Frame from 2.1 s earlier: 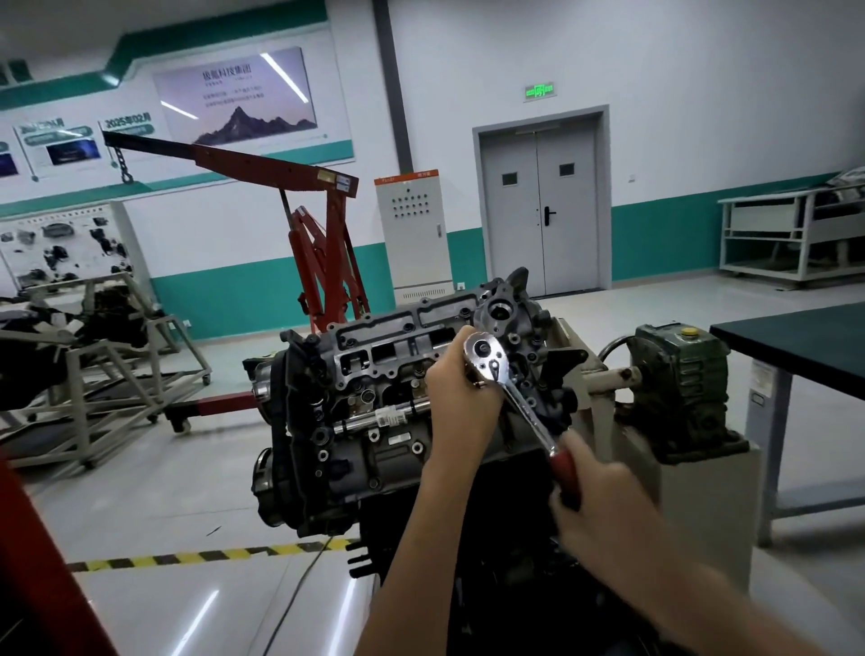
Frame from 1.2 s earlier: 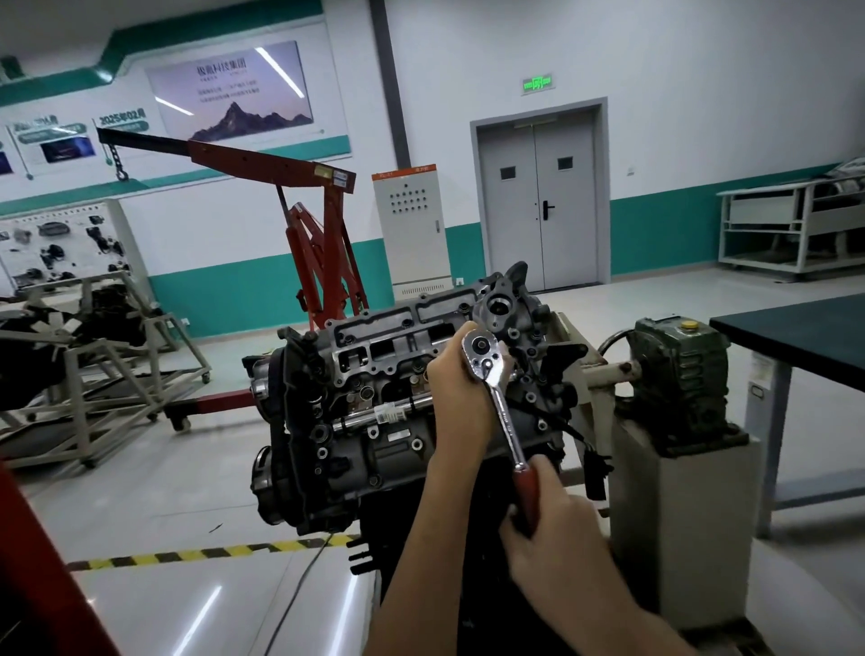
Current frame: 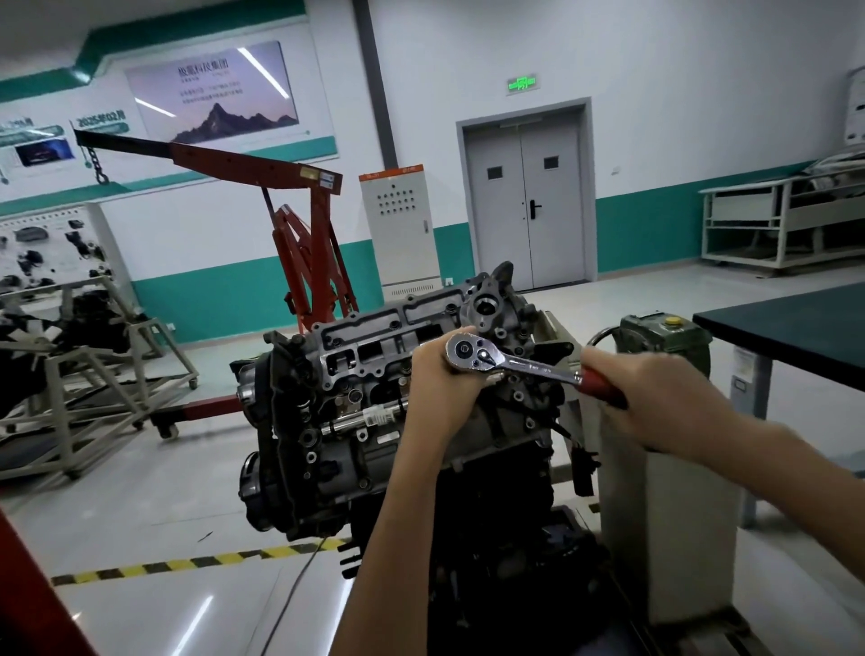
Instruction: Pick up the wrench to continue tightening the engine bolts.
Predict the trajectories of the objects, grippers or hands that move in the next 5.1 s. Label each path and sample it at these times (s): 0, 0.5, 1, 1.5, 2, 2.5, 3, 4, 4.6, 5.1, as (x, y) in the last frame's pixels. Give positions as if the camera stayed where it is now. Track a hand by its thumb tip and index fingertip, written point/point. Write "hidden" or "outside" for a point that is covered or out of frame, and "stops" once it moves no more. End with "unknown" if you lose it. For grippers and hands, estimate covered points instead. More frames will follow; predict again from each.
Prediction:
ratchet wrench with red handle: (538, 371) (479, 432) (527, 393) (523, 399) (486, 432) (537, 371) (516, 413) (541, 367) (527, 401) (489, 430)
right hand: (598, 399)/(584, 378) (467, 519)/(471, 477) (569, 441)/(557, 409) (563, 458)/(550, 425) (468, 519)/(476, 476) (591, 402)/(580, 379) (541, 488)/(532, 454) (599, 395)/(581, 369) (566, 466)/(553, 435) (470, 522)/(476, 499)

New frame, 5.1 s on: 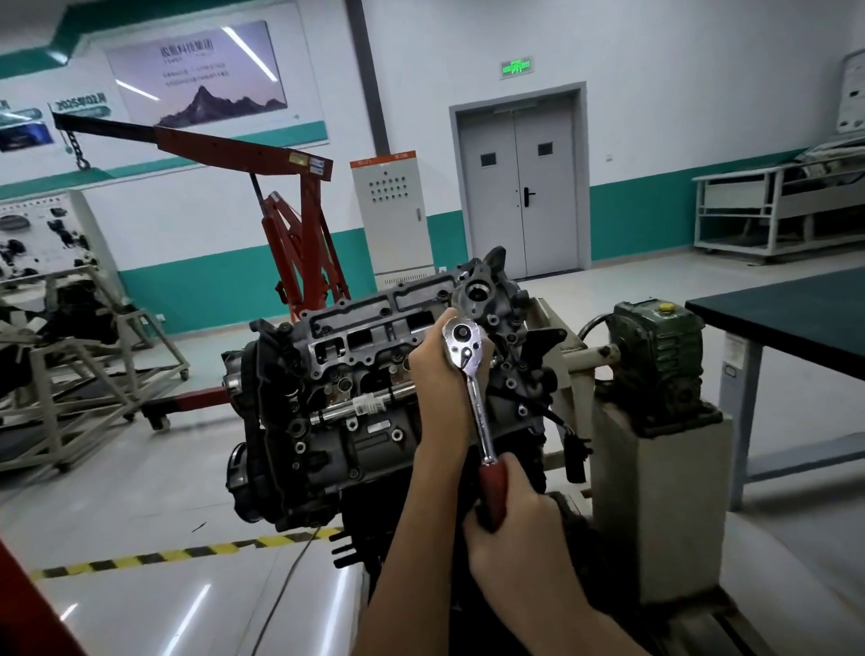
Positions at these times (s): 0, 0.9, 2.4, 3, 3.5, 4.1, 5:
ratchet wrench with red handle: (480, 418) (480, 416) (485, 409) (527, 353) (502, 405) (482, 414) (486, 414)
right hand: (461, 511)/(466, 488) (480, 503)/(483, 471) (490, 492)/(493, 454) (578, 383)/(562, 363) (521, 484)/(514, 437) (473, 510)/(482, 481) (486, 503)/(490, 479)

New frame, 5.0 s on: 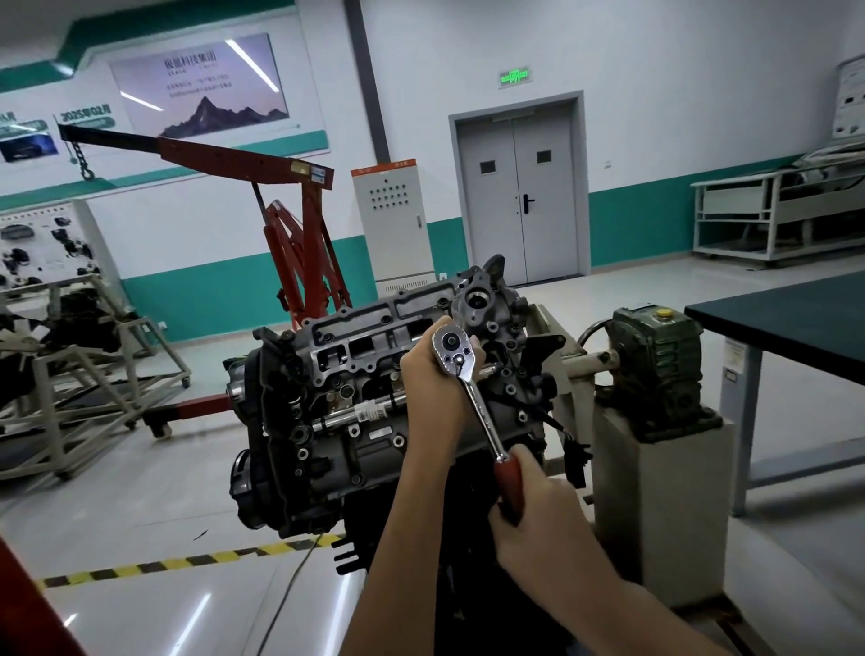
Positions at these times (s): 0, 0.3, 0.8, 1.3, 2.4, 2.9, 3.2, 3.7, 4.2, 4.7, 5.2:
ratchet wrench with red handle: (485, 419) (531, 355) (482, 423) (520, 392) (484, 416) (514, 391) (480, 415) (521, 379) (524, 366) (482, 416) (523, 370)
right hand: (487, 507)/(490, 484) (584, 372)/(574, 355) (475, 514)/(483, 478) (555, 447)/(545, 418) (490, 507)/(490, 474) (550, 455)/(534, 422) (482, 508)/(483, 455) (564, 430)/(546, 407) (577, 398)/(563, 377) (483, 509)/(489, 483) (573, 408)/(562, 387)

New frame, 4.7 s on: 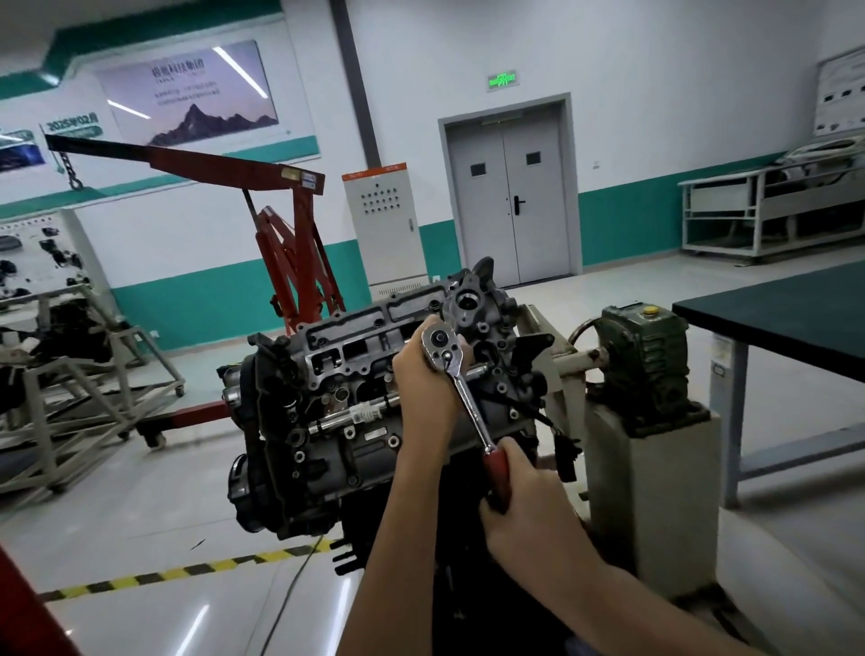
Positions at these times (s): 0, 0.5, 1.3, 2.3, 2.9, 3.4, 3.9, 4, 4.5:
ratchet wrench with red handle: (473, 413) (511, 368) (509, 379) (468, 417) (506, 384) (512, 367) (468, 413) (478, 406) (502, 387)
right hand: (475, 502)/(480, 477) (560, 404)/(550, 383) (555, 427)/(541, 399) (463, 506)/(470, 466) (547, 439)/(538, 415) (564, 396)/(554, 379) (465, 502)/(473, 480) (498, 484)/(497, 453) (541, 446)/(529, 417)

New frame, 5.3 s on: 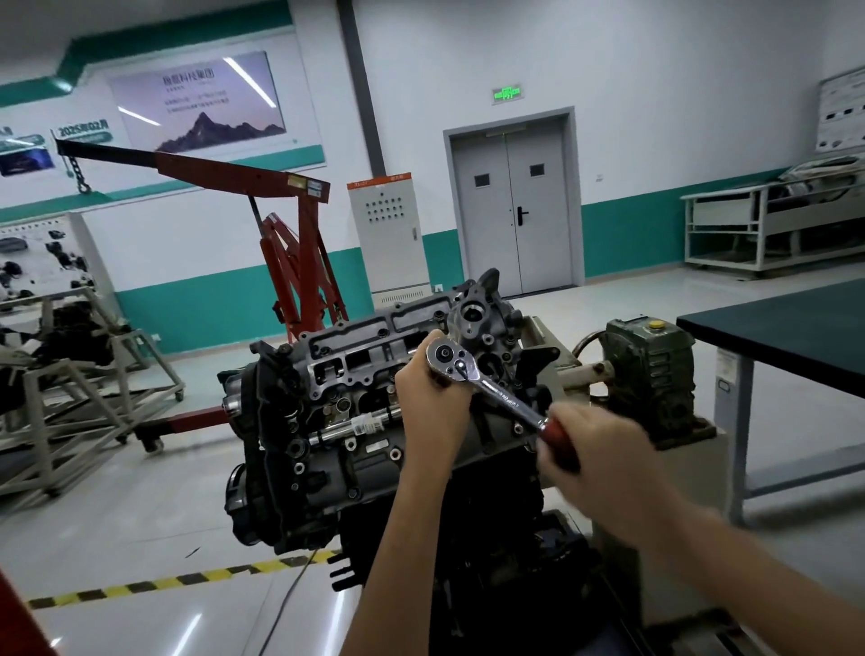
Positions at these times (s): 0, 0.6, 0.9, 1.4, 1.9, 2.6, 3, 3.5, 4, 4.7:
ratchet wrench with red handle: (507, 400) (524, 362) (493, 418) (519, 360) (480, 426) (479, 428) (518, 371) (473, 428) (513, 373) (516, 366)
left hand: (459, 361)/(460, 372) (477, 358)/(466, 375) (472, 357)/(467, 369) (473, 359)/(456, 376) (465, 365)/(461, 373) (473, 354)/(464, 369) (464, 363)/(458, 375) (473, 355)/(463, 366) (467, 360)/(457, 374) (477, 364)/(465, 374)
right hand: (534, 448)/(546, 444) (563, 376)/(570, 369) (505, 483)/(512, 484) (562, 367)/(561, 357) (482, 499)/(489, 500) (467, 507)/(471, 506) (563, 390)/(556, 378) (471, 511)/(477, 509) (560, 392)/(553, 381) (565, 378)/(561, 364)

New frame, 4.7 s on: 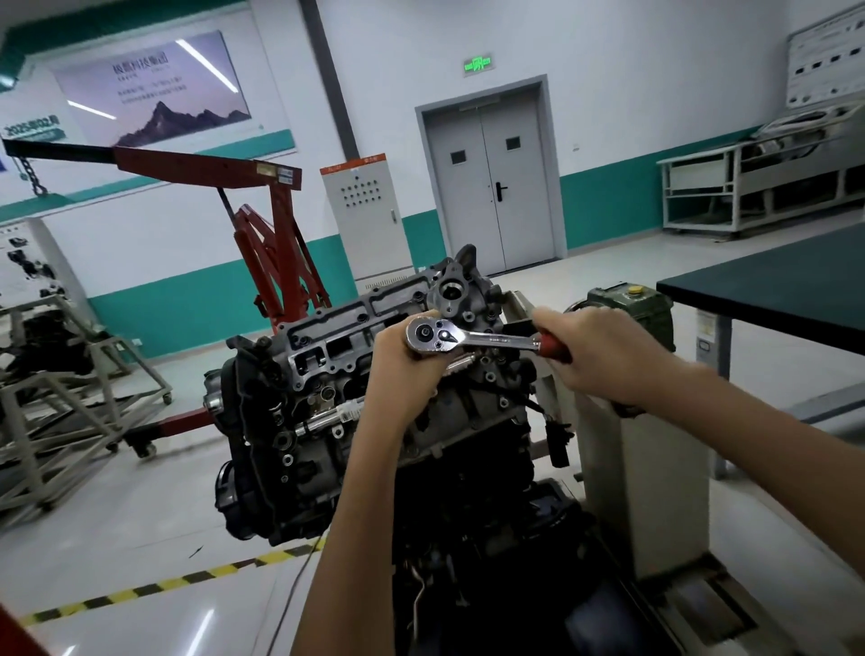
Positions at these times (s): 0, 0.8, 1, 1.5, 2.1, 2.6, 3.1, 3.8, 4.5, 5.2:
ratchet wrench with red handle: (495, 341) (497, 341) (481, 387) (493, 356) (475, 398) (464, 400) (490, 342) (490, 369) (475, 398) (457, 408)
left hand: (455, 342)/(443, 353) (451, 335)/(439, 351) (445, 332)/(447, 346) (442, 343)/(434, 359) (447, 343)/(446, 349) (450, 330)/(445, 347) (447, 340)/(431, 354) (439, 348)/(439, 356) (436, 345)/(435, 352) (443, 339)/(435, 350)
right hand: (544, 349)/(539, 335) (548, 352)/(542, 336) (507, 452)/(509, 436) (545, 379)/(535, 366) (494, 470)/(497, 449) (472, 482)/(474, 464) (545, 357)/(535, 342) (541, 412)/(525, 395) (501, 471)/(494, 449) (457, 495)/(460, 475)

